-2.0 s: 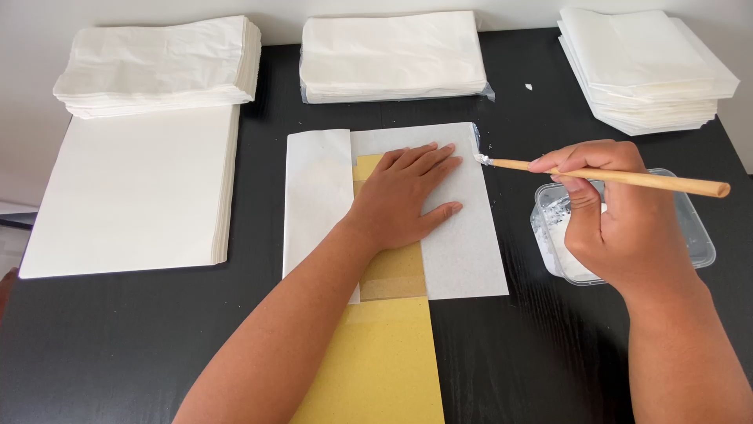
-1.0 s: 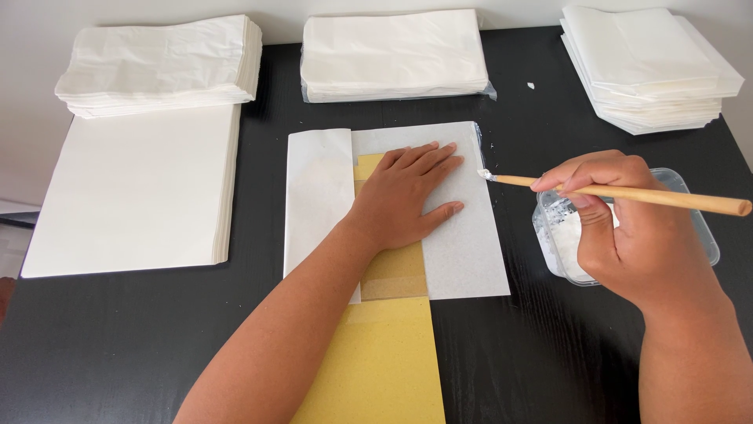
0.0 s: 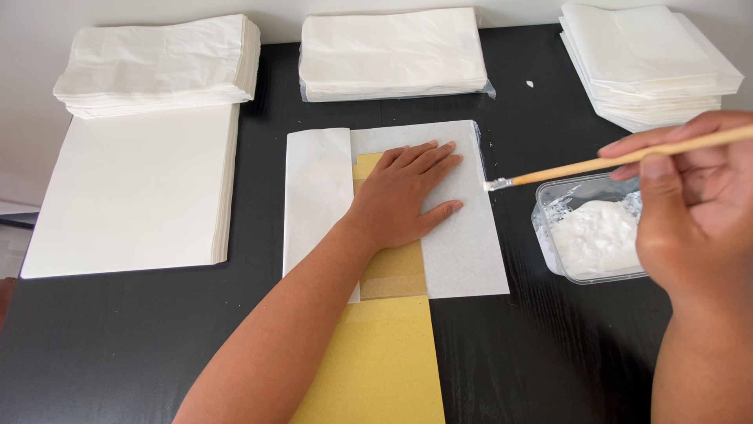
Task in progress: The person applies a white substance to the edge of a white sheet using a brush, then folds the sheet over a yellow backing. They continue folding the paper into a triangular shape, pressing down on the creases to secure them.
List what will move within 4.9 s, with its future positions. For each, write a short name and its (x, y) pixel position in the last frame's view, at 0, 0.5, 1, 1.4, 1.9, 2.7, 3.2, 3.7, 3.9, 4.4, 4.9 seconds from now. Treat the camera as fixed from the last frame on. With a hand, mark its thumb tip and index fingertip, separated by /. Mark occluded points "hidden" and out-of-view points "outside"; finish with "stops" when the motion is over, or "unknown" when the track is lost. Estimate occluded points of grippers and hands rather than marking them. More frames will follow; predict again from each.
wooden-handled glue brush: (624, 159) (626, 145) (622, 150) (623, 157) (624, 161) (625, 168) (625, 173) (625, 182) (625, 187) (624, 200) (622, 219)
right hand: (648, 143)/(672, 141) (644, 121)/(680, 117) (619, 140)/(677, 127) (605, 150)/(659, 145) (595, 158)/(645, 153) (600, 167)/(650, 154) (602, 169)/(645, 159) (599, 179)/(642, 168) (601, 185)/(641, 174) (590, 203)/(624, 188) (585, 224)/(594, 207)

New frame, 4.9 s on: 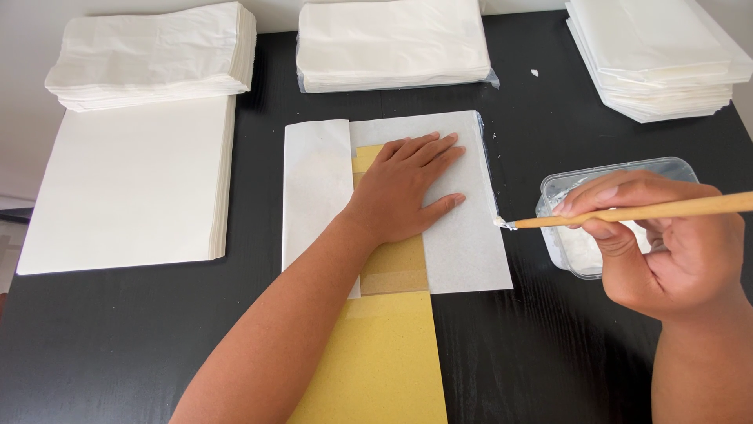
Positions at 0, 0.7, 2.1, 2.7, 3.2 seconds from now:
wooden-handled glue brush: (631, 213) (630, 232) (630, 271) (633, 282) (631, 291)
right hand: (592, 219)/(601, 201) (595, 234)/(578, 217) (594, 260)/(567, 242) (599, 268)/(566, 270) (605, 281)/(574, 291)

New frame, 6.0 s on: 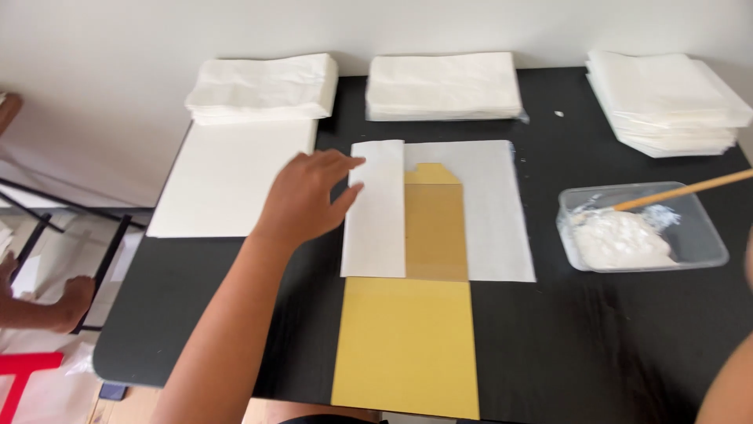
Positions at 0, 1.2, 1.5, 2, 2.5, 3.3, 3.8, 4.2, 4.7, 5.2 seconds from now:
left hand: (359, 184)/(361, 161) (381, 233)/(377, 188) (381, 232)/(377, 188) (382, 232)/(377, 186) (382, 233)/(378, 188) (387, 234)/(384, 186) (406, 174)/(387, 138) (387, 212)/(384, 173) (389, 219)/(387, 180) (391, 221)/(388, 181)
right hand: (699, 241)/(707, 227) (415, 341)/(424, 278) (415, 344)/(423, 281) (416, 346)/(424, 284) (418, 349)/(425, 285) (380, 327)/(379, 266) (383, 327)/(381, 265) (382, 326)/(383, 265) (508, 289)/(499, 254) (488, 292)/(516, 326)

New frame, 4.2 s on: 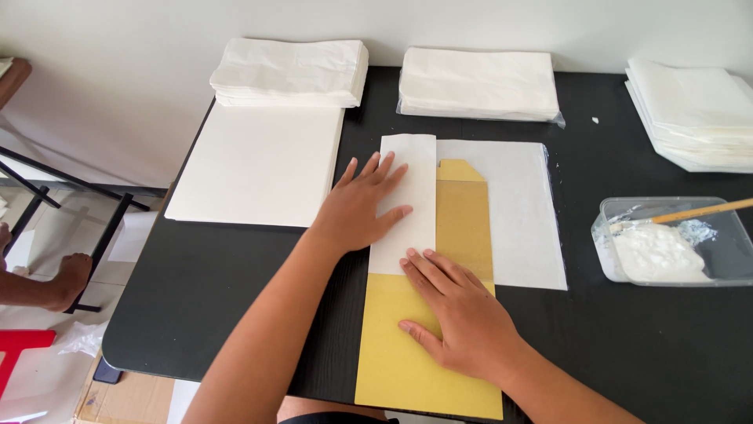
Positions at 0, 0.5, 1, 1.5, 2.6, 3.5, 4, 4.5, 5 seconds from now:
left hand: (406, 207)/(403, 166) (408, 214)/(406, 174) (409, 217)/(407, 176) (410, 218)/(407, 177) stops
right hand: (401, 324)/(403, 261) (527, 291)/(520, 255) (508, 293)/(537, 328) (511, 275)/(514, 273) (482, 267)/(489, 272) (462, 281)/(453, 276) (457, 284)/(443, 272) (443, 283)/(440, 263) (449, 281)/(444, 268)

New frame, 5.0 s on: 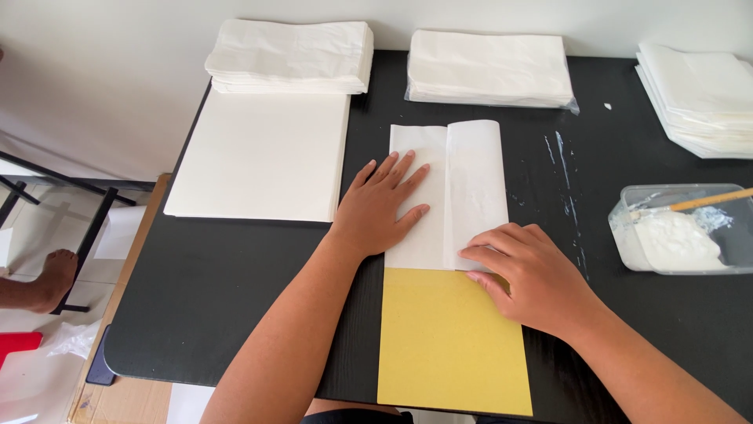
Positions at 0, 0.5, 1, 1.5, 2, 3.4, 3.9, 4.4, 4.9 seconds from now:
left hand: (425, 208)/(426, 169) (425, 207)/(426, 169) (436, 221)/(433, 177) (434, 222)/(435, 173) (434, 222)/(434, 173) (434, 216)/(435, 172) (435, 216)/(436, 172) (445, 218)/(439, 173) (431, 202)/(434, 170)
right hand: (470, 275)/(464, 262) (472, 270)/(472, 270) (485, 261)/(482, 257) (522, 243)/(521, 243) (501, 259)/(500, 256) (458, 284)/(444, 267) (457, 281)/(446, 268) (462, 275)/(447, 265) (445, 247)/(447, 219)

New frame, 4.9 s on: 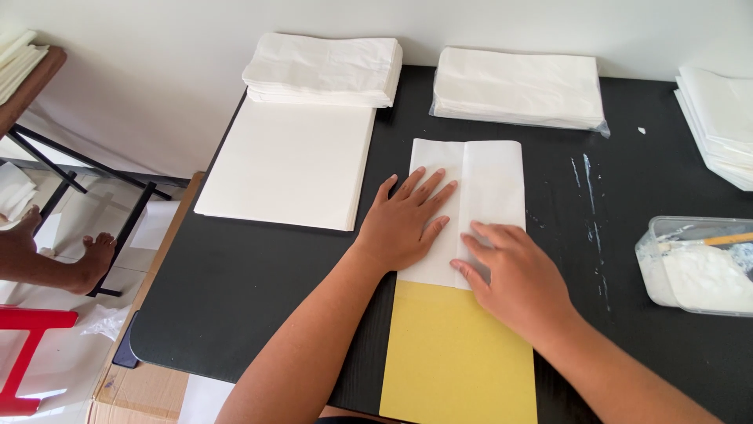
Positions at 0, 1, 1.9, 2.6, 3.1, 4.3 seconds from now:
left hand: (448, 220)/(454, 188) (463, 230)/(472, 203) (462, 230)/(471, 205) (463, 230)/(470, 205) (465, 242)/(474, 218) (467, 252)/(475, 224)
right hand: (459, 266)/(463, 238) (479, 144)/(474, 134) (477, 147)/(473, 143) (474, 159)/(475, 155) (475, 202)/(461, 187) (465, 163)/(469, 144)

